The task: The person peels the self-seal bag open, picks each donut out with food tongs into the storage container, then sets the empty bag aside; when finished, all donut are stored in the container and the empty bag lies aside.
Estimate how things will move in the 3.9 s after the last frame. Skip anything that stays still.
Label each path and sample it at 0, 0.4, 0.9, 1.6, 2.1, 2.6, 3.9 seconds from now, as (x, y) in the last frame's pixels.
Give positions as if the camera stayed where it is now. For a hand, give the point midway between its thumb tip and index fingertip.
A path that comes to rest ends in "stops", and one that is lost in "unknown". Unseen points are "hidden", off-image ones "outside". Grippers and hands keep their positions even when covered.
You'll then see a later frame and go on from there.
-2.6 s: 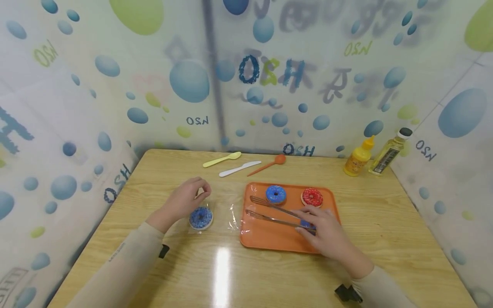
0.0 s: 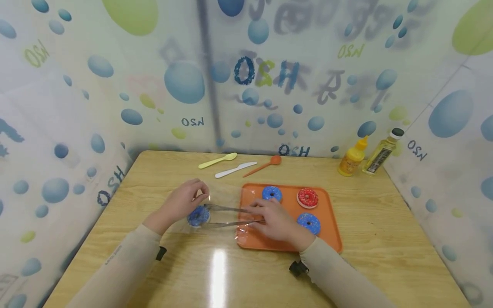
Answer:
metal food tongs: (237, 216) (245, 215) (268, 216) (298, 223) (305, 230) (317, 222) (368, 214)
blue sprinkled donut: (198, 216) (207, 212) (229, 210) (258, 214) (265, 221) stops
clear self-seal bag: (212, 216) (211, 216) (211, 215) (208, 214) (209, 214) (208, 214) (199, 214)
left hand: (204, 196) (202, 196) (198, 196) (190, 198) (190, 197) (189, 199) (182, 203)
right hand: (240, 217) (251, 218) (273, 220) (305, 228) (313, 235) (326, 229) (376, 224)

